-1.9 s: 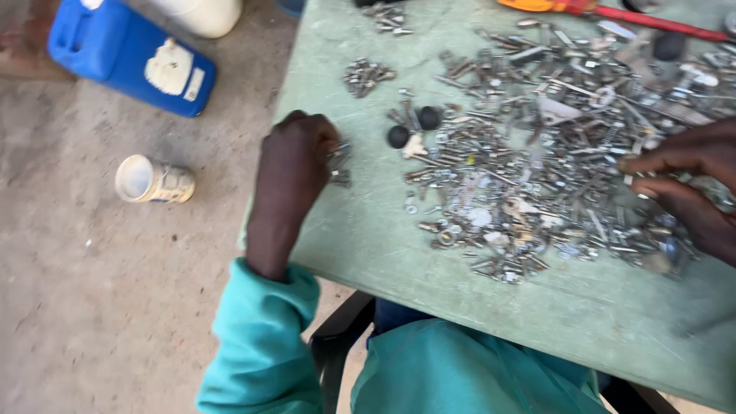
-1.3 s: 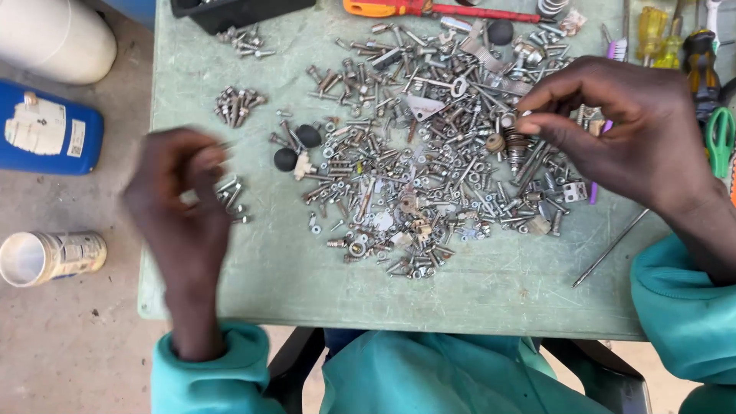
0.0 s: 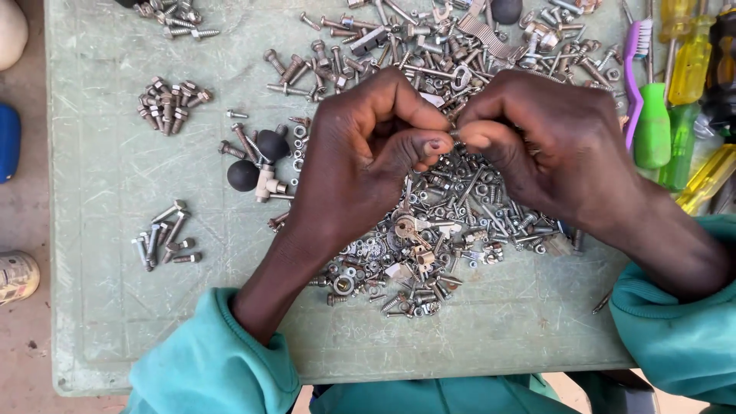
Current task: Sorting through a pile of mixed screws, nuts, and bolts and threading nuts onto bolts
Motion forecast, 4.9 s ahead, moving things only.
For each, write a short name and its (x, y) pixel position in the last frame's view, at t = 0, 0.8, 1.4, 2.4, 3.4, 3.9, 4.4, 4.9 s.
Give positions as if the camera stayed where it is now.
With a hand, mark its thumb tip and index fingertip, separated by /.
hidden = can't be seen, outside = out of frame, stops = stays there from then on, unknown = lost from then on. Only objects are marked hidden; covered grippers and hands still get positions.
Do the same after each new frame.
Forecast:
short steel bolt: (451, 133) (462, 132) (462, 128) (494, 137) (471, 126) (458, 125) (473, 129) (480, 138)
small steel hex nut: (457, 135) (470, 130) (467, 128) (502, 138) (466, 125) (458, 125) (464, 128) (470, 136)
left hand: (449, 134)/(438, 135) (449, 130)/(444, 131) (449, 126)/(440, 126) (476, 141)/(473, 119) (454, 126)/(450, 114) (442, 122)/(441, 114) (443, 128)/(449, 116) (452, 136)/(454, 127)
right hand: (468, 132)/(466, 128) (518, 135)/(472, 144) (573, 115)/(491, 122) (528, 122)/(515, 143) (575, 126)/(500, 82) (521, 199)/(483, 122) (496, 137)/(494, 86) (472, 153)/(477, 110)

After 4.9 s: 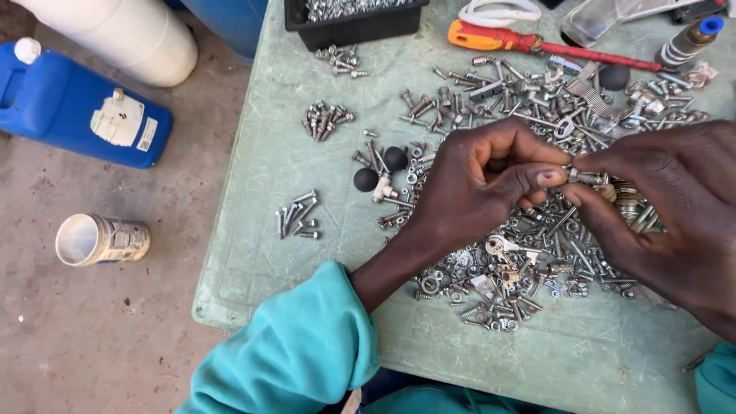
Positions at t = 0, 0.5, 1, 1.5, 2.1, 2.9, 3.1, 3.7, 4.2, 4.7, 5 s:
short steel bolt: (582, 177) (585, 186) (574, 182) (573, 196) (572, 196) (571, 200) (569, 201) (537, 158) (298, 155) (301, 148) (301, 148)
small steel hex nut: (573, 175) (577, 185) (568, 182) hidden hidden hidden hidden (529, 156) (294, 155) (297, 146) (297, 146)
left hand: (557, 172)/(560, 165) (562, 179)/(567, 173) (561, 174)/(567, 165) (537, 191)/(572, 178) (555, 177)/(573, 175) (563, 175)/(566, 183) (575, 177)/(572, 183) (537, 153)/(532, 143) (292, 154)/(292, 148) (294, 223)/(302, 217) (295, 255)/(313, 232)
right hand: (572, 189)/(581, 155) (580, 194)/(587, 180) (585, 196)/(579, 186) (592, 182)/(598, 226) (596, 180)/(587, 209) (605, 186)/(574, 196) (590, 195)/(579, 199) (570, 189)/(558, 166) (575, 202)/(563, 174) (577, 192)/(567, 175) (589, 192)/(578, 184)

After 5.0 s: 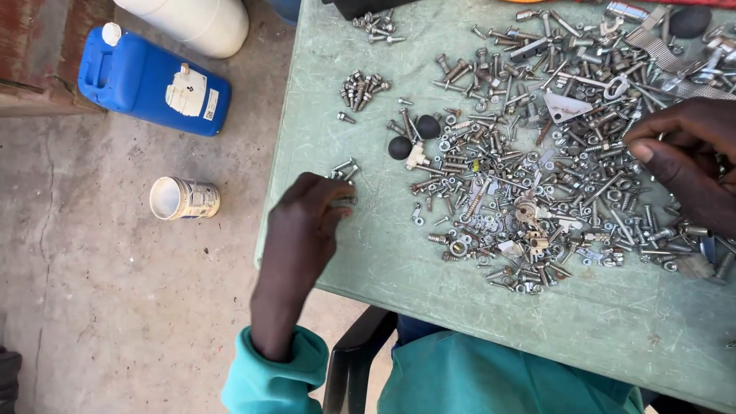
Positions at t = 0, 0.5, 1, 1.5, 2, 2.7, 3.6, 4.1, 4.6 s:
short steel bolt: hidden (384, 196) (612, 67) (570, 66) (581, 77) (615, 121) (617, 123) (623, 131) (620, 120)
left hand: (337, 212)/(352, 192) (373, 194)/(380, 191) (597, 61)/(609, 51) (565, 70)/(569, 55) (576, 85)/(577, 70) (606, 134)/(605, 121) (598, 131)/(595, 125) (599, 136)/(596, 136) (597, 122)/(598, 124)
right hand: (637, 151)/(627, 143) (675, 141)/(676, 122) (617, 177)/(598, 163) (564, 194)/(556, 165) (557, 182)/(561, 183) (649, 114)/(663, 103) (618, 135)/(627, 109) (639, 141)/(635, 115) (728, 98)/(630, 142)

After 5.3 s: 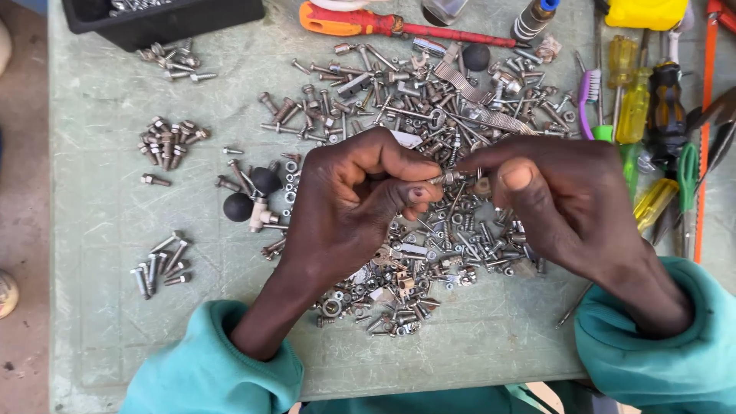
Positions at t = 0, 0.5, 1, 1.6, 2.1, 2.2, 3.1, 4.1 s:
short steel bolt: (446, 178) (453, 180) (443, 177) (436, 173) (448, 186) (446, 184) (454, 189) (467, 192)
small steel hex nut: (450, 177) (455, 180) (443, 177) (436, 173) (448, 186) (446, 184) (452, 189) (461, 192)
left hand: (428, 183)/(429, 178) (442, 183)/(441, 171) (433, 188)/(430, 177) (429, 176)/(426, 168) (440, 185)/(433, 179) (440, 185)/(435, 180) (442, 189)/(444, 186) (441, 190)/(445, 198)
right hand: (510, 169)/(465, 169) (452, 198)/(462, 167) (520, 208)/(477, 143) (510, 189)/(452, 174) (457, 197)/(462, 177) (457, 197)/(468, 169) (480, 181)/(458, 186) (469, 204)/(456, 184)

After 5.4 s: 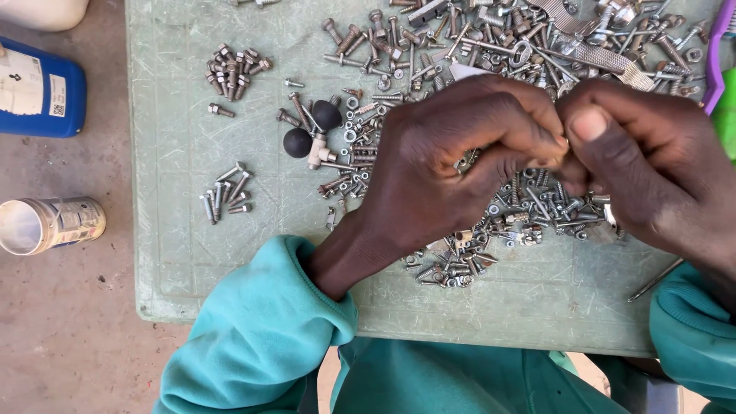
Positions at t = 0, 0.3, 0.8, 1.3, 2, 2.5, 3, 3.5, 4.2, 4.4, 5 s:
short steel bolt: hidden (468, 48) (196, 108) (208, 108) (222, 108) stops
small steel hex nut: hidden (457, 47) (190, 106) (201, 106) (217, 105) stops
short steel bolt: hidden hidden hidden hidden hidden hidden (293, 201) (388, 173) (589, 115) (574, 107) (579, 114)
small steel hex nut: hidden hidden hidden hidden (519, 196) (581, 130) (574, 134) (565, 146) (587, 105) (576, 105) (580, 113)
left hand: (542, 136)/(552, 151) (468, 59)/(453, 46) (188, 113)/(171, 99) (208, 91)/(209, 79) (224, 214)/(211, 189) (248, 221)/(247, 207) (234, 248)/(240, 235) (283, 213)/(288, 208) (572, 130)/(582, 112) (560, 108)/(558, 92) (571, 120)/(562, 123)
right hand: (577, 118)/(568, 166) (523, 203)/(510, 194) (496, 269)/(484, 260) (494, 272)/(498, 258) (514, 217)/(520, 199) (588, 136)/(563, 116) (590, 135)/(562, 117) (565, 162)/(560, 131) (576, 130)/(590, 88) (570, 120)/(583, 82) (575, 129)/(585, 94)

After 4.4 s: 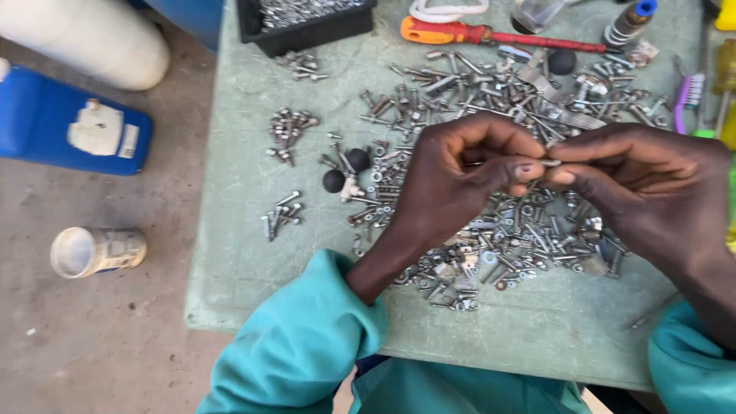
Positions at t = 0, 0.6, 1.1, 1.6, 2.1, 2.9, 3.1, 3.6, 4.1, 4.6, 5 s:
short steel bolt: (550, 163) (552, 168) (557, 173) (557, 169) (562, 169) (551, 174) (551, 171) (551, 180) (553, 189) (531, 159) (530, 162)
small steel hex nut: (557, 162) (559, 168) (563, 168) (567, 169) (571, 170) (568, 177) (565, 170) (565, 179) (555, 170) (544, 159) (535, 163)
left hand: (537, 163)/(536, 152) (545, 172)/(536, 174) (546, 184)/(532, 172) (554, 179)/(537, 180) (553, 181)/(514, 164) (543, 189)/(491, 178) (541, 186)/(492, 183) (538, 185)/(496, 199) (500, 194)/(496, 211) (481, 171)/(475, 186) (493, 181)/(480, 185)
right hand: (553, 174)/(560, 145) (556, 181)/(562, 154) (573, 182)/(571, 166) (569, 178)/(556, 191) (560, 186)/(575, 155) (565, 172)/(577, 166) (565, 169)/(580, 164) (570, 174)/(575, 168) (579, 167)/(578, 219) (648, 163)/(566, 147) (614, 180)/(548, 159)

